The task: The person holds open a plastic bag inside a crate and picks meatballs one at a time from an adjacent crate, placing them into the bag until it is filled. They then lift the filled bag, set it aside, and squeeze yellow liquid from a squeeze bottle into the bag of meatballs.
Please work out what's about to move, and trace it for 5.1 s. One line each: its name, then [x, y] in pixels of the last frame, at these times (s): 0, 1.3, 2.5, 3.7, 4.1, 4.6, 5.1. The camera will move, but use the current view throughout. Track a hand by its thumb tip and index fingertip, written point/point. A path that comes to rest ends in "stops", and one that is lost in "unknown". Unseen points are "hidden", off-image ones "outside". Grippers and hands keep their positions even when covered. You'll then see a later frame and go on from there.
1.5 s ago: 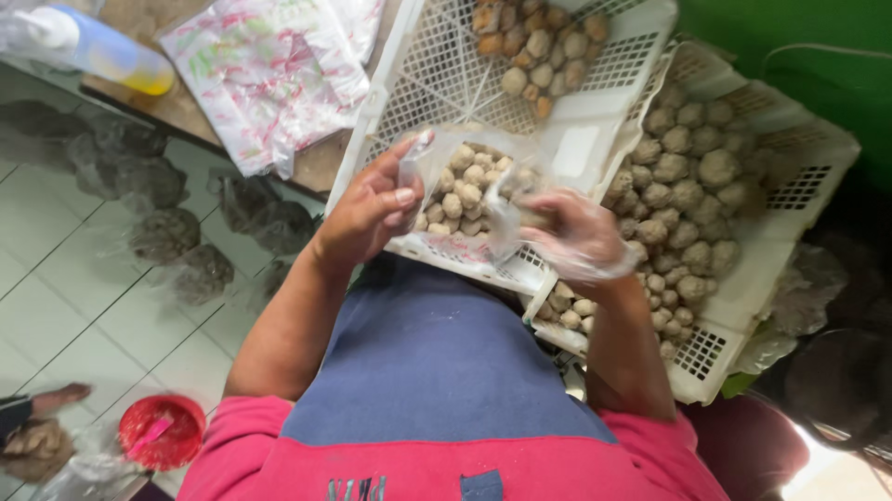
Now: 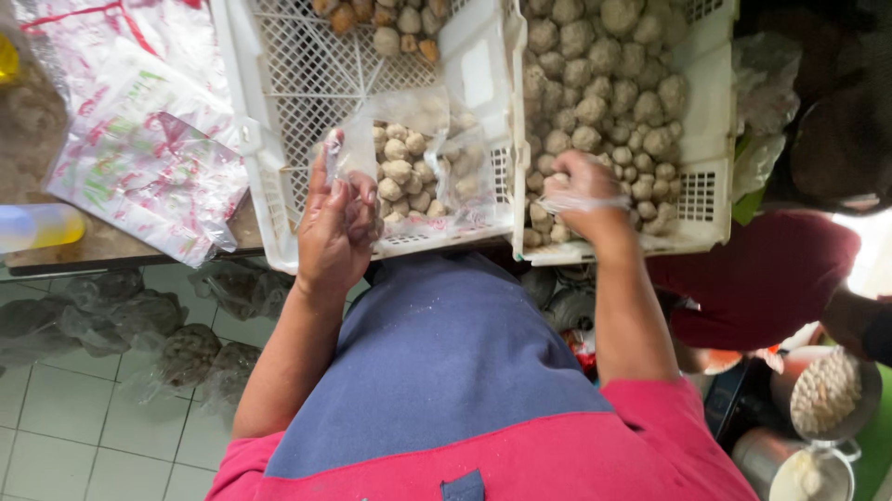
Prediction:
clear plastic bag of meatballs: [411, 174] [397, 182] [396, 168] [397, 175] [393, 174] [400, 179] [390, 173]
left hand: [344, 180]/[334, 128] [322, 197]/[321, 148] [321, 188]/[322, 140] [299, 199]/[302, 148] stops
right hand: [549, 177]/[552, 164] [450, 215]/[442, 180] [407, 153]/[396, 117] [549, 149]/[543, 136] [540, 161]/[543, 139] [498, 164]/[498, 146] [513, 173]/[514, 159]

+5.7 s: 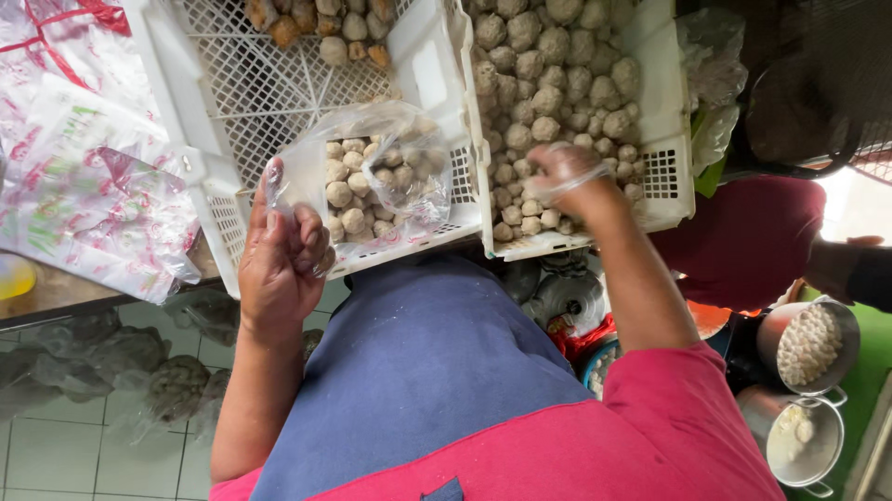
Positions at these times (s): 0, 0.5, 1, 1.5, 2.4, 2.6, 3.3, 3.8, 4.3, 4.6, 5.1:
clear plastic bag of meatballs: [369, 181] [344, 176] [312, 185] [377, 172] [369, 175] [365, 175] [391, 155] [376, 165] [383, 161] [380, 164] [390, 170]
left hand: [274, 213]/[275, 162] [277, 212]/[277, 162] [256, 221]/[258, 169] [295, 230]/[285, 161] [306, 214]/[287, 144] [313, 217]/[289, 145] [343, 222]/[318, 150] [332, 218]/[310, 146] [328, 223]/[306, 153] [329, 223]/[308, 151] [323, 228]/[304, 156]
right hand: [533, 176]/[534, 154] [404, 195]/[393, 173] [397, 180]/[392, 151] [554, 153]/[555, 135] [405, 151]/[398, 150] [364, 195]/[344, 160] [532, 166]/[535, 141] [410, 175]/[393, 143] [518, 188]/[512, 165] [506, 189]/[502, 171] [398, 155]/[377, 124]

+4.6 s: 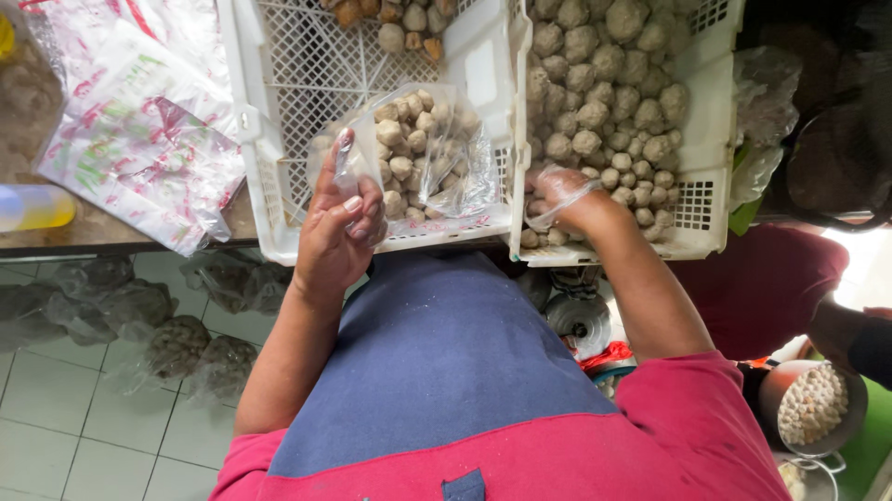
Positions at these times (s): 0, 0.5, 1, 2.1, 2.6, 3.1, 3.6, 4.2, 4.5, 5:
left hand: [356, 205]/[346, 133] [349, 210]/[342, 137] [353, 204]/[346, 133] [324, 201]/[315, 137] [350, 200]/[335, 134] [329, 202]/[322, 139] [327, 199]/[326, 133] [314, 203]/[318, 136] stops
right hand: [530, 201]/[529, 183] [432, 150]/[417, 117] [557, 177]/[554, 159] [553, 186]/[556, 178] [439, 194]/[425, 161] [662, 141]/[664, 124] [575, 169]/[585, 155] [633, 115]/[635, 101] [612, 160]/[611, 139] [503, 156]/[495, 148]

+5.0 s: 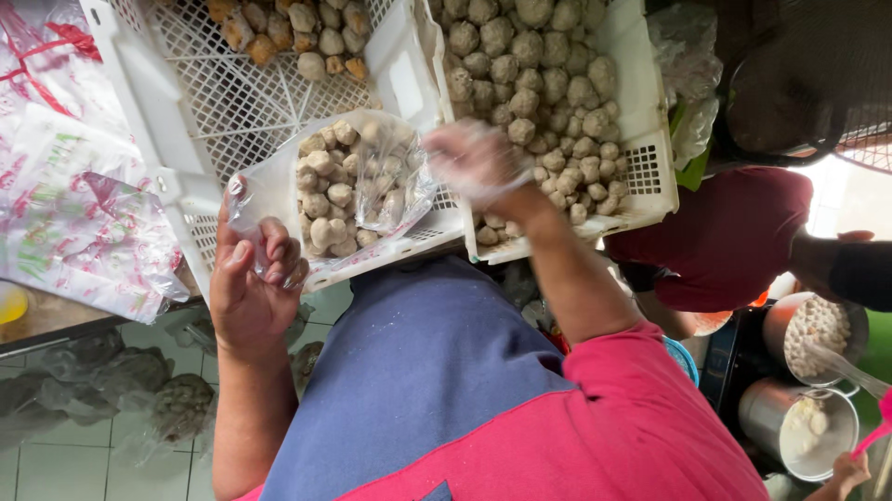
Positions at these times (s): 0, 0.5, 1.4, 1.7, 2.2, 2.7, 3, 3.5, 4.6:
clear plastic bag of meatballs: [346, 188] [332, 189] [344, 191] [344, 187] [325, 198] [322, 200] [316, 204] [345, 196] [346, 181]
left hand: [244, 248]/[238, 179] [243, 244]/[239, 174] [244, 249]/[243, 181] [243, 246]/[245, 176] [249, 243]/[243, 175] [253, 242]/[249, 174] [249, 244]/[246, 174] [308, 228]/[273, 164] [285, 238]/[254, 167]
right hand: [432, 163]/[423, 156] [528, 157]/[532, 136] [554, 166]/[556, 145] [517, 154]/[519, 137] [366, 160]/[342, 134] [349, 190]/[330, 156] [369, 208]/[346, 153] [449, 139]/[455, 146] [515, 122]/[519, 114]

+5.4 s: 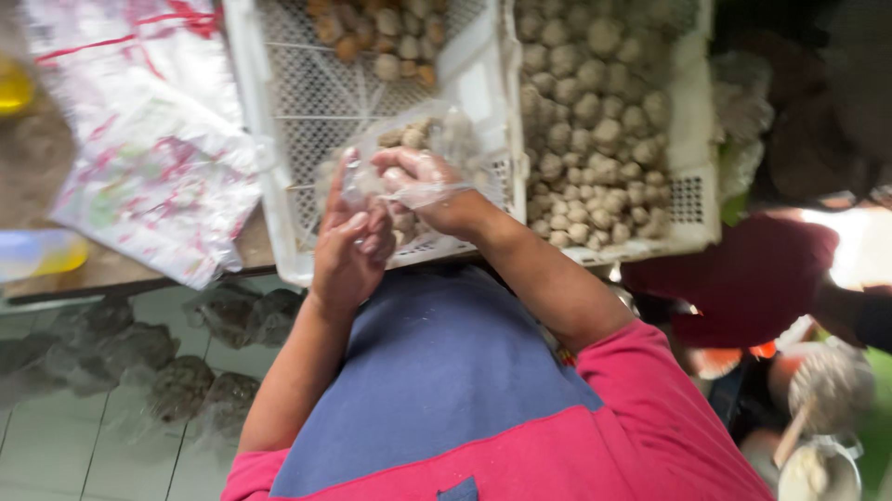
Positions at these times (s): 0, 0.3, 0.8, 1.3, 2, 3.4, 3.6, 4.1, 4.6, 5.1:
clear plastic bag of meatballs: [418, 174] [426, 176] [437, 177] [426, 170] [421, 171] [418, 184] [414, 184] [427, 172] [363, 136] outside
small grey meatball: hidden hidden hidden hidden hidden hidden hidden hidden [450, 81] outside
left hand: [362, 221]/[351, 153] [357, 225]/[350, 153] [361, 222]/[351, 155] [365, 216]/[353, 152] [365, 223]/[357, 153] [379, 221]/[364, 158] [374, 219]/[362, 152] [380, 204]/[376, 164] [268, 59]/[281, 56] outside
right hand: [380, 176]/[367, 164] [440, 185]/[430, 173] [579, 178]/[581, 169] [560, 190]/[565, 174] [418, 235]/[417, 224] [481, 196]/[473, 191] [414, 226]/[404, 201] [506, 161]/[507, 153] [472, 34]/[467, 43] outside

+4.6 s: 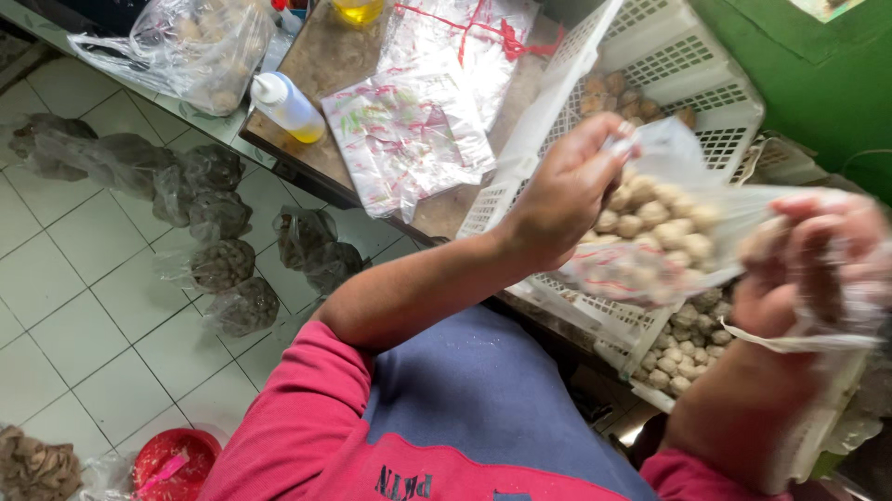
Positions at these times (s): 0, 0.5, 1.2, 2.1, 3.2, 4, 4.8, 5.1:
clear plastic bag of meatballs: [655, 230] [461, 91] [349, 119] [442, 148] [577, 280] [576, 277] [578, 276] [580, 270]
small grey meatball: [762, 242] [687, 21] hidden [699, 150] hidden hidden hidden hidden
left hand: [634, 142]/[645, 146] outside [286, 103]/[286, 92] outside [491, 239]/[509, 221] [521, 268]/[548, 224] [500, 270]/[523, 222] [525, 253]/[544, 207]
right hand: [827, 231]/[794, 227] [659, 11]/outside [404, 50]/[415, 54] [799, 175]/[781, 182] [753, 385]/[752, 372] [594, 315]/[613, 277] [735, 432]/[759, 400] [628, 328]/[629, 302]

